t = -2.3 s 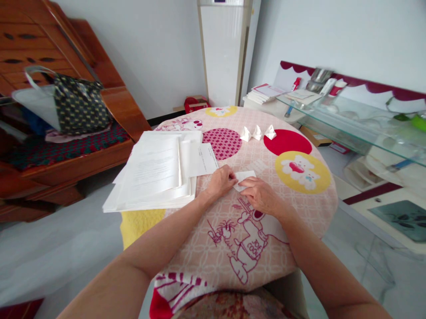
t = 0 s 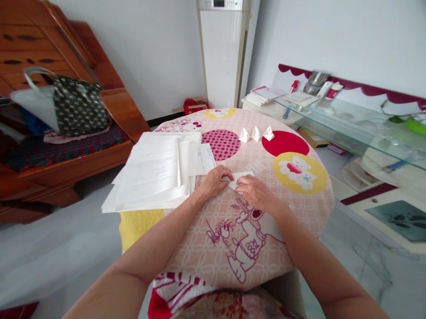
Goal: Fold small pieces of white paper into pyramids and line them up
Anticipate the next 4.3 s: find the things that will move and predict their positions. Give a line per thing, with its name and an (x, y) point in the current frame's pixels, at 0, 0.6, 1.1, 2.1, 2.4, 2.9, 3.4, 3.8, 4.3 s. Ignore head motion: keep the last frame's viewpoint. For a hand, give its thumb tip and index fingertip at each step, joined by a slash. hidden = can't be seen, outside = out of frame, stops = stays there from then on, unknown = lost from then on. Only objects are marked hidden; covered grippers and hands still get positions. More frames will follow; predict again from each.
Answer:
left hand: (225, 182)/(233, 181) (228, 187)/(238, 189) (231, 191)/(241, 193) (232, 196)/(240, 200) (232, 196)/(242, 195) (234, 199)/(243, 198) stops
right hand: (243, 190)/(237, 197) (246, 192)/(239, 188) (250, 191)/(239, 190) (245, 181)/(245, 188) (243, 182)/(243, 187) (244, 181)/(244, 184) (243, 180)/(243, 185) (244, 180)/(243, 183) (245, 188)/(239, 179)

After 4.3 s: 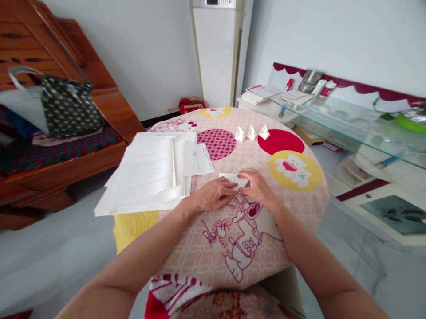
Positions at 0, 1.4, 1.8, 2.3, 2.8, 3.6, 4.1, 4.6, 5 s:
left hand: (231, 200)/(240, 198) (234, 200)/(238, 196) (234, 201)/(241, 193) (234, 201)/(242, 194) (234, 198)/(239, 195) (225, 180)/(228, 173) (224, 180)/(228, 175) (222, 180)/(228, 176) (227, 183)/(234, 184)
right hand: (241, 188)/(235, 178) (248, 181)/(242, 172) (248, 180)/(240, 174) (249, 178)/(243, 177) (240, 182)/(236, 173) stops

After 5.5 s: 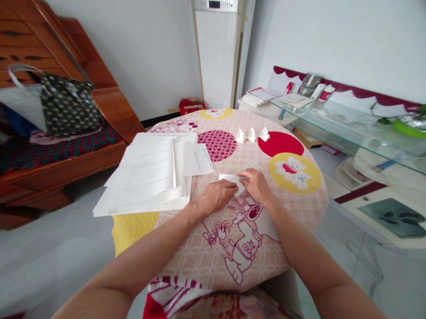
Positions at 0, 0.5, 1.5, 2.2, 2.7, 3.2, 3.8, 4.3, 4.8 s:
left hand: (234, 194)/(236, 193) (233, 194)/(235, 193) (230, 192)/(241, 180) (230, 193)/(237, 186) (231, 192)/(231, 189) (222, 183)/(217, 187) (226, 185)/(228, 176) (225, 186)/(225, 183) (231, 188)/(229, 186)
right hand: (241, 180)/(236, 177) (240, 180)/(236, 183) (241, 190)/(239, 197) (243, 183)/(237, 185) (249, 187)/(246, 192) (255, 184)/(252, 187) (247, 184)/(245, 175) (245, 183)/(245, 173) (246, 183)/(246, 179)

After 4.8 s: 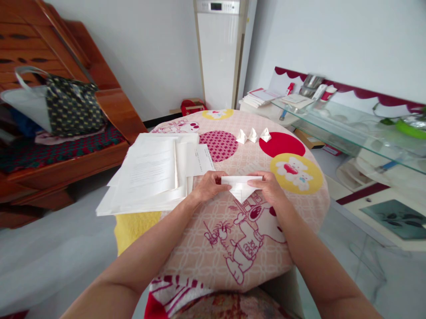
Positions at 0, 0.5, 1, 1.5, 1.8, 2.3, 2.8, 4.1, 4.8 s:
left hand: (232, 188)/(230, 186) (230, 186)/(232, 186) (226, 186)/(228, 187) (229, 182)/(228, 179) (231, 185)/(227, 188) (228, 183)/(222, 187) (227, 178)/(229, 179) (224, 187)/(223, 190) (223, 187)/(221, 188)
right hand: (247, 184)/(247, 180) (243, 187)/(242, 190) (243, 186)/(243, 187) (245, 183)/(246, 184) (245, 186)/(245, 189) (256, 177)/(252, 177) (249, 178)/(246, 178) (247, 188)/(247, 192) (247, 187)/(246, 191)

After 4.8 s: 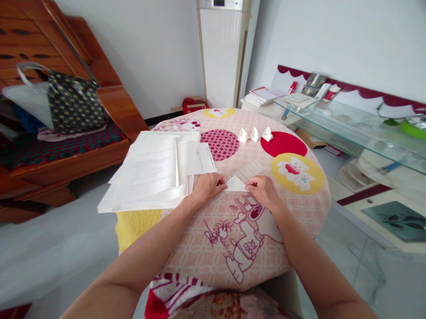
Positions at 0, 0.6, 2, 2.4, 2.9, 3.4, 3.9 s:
left hand: (224, 186)/(222, 187) (224, 186)/(222, 187) (230, 191)/(239, 194) (229, 191)/(239, 194) (229, 191)/(239, 194) (230, 187)/(233, 185) (218, 188)/(228, 181)
right hand: (248, 187)/(247, 191) (248, 188)/(247, 190) (242, 188)/(239, 189) (248, 189)/(244, 189) (253, 180)/(250, 180) (240, 188)/(238, 188) (239, 189)/(238, 189)

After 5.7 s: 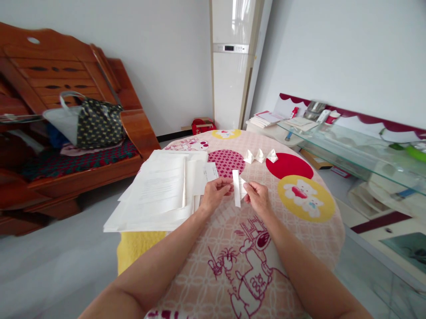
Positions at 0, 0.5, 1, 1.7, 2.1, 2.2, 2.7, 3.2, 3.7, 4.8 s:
small folded white paper: (238, 188) (241, 189) (240, 191) (237, 189) (236, 190) (238, 193) (239, 202) (241, 201) (242, 203) (242, 204)
left hand: (233, 186)/(233, 182) (234, 186)/(233, 182) (236, 186)/(234, 186) (233, 190)/(234, 189) (234, 187)/(230, 193) (237, 191)/(233, 196) (240, 200)/(239, 200) (246, 201)/(241, 196) (245, 198)/(240, 197) (240, 199)/(238, 203)
right hand: (244, 184)/(247, 195) (247, 181)/(248, 193) (243, 184)/(244, 194) (245, 186)/(249, 199) (249, 184)/(241, 185) (248, 184)/(241, 181) (243, 194)/(243, 196) (246, 190)/(245, 196) (243, 194)/(247, 198) (244, 196)/(248, 201)

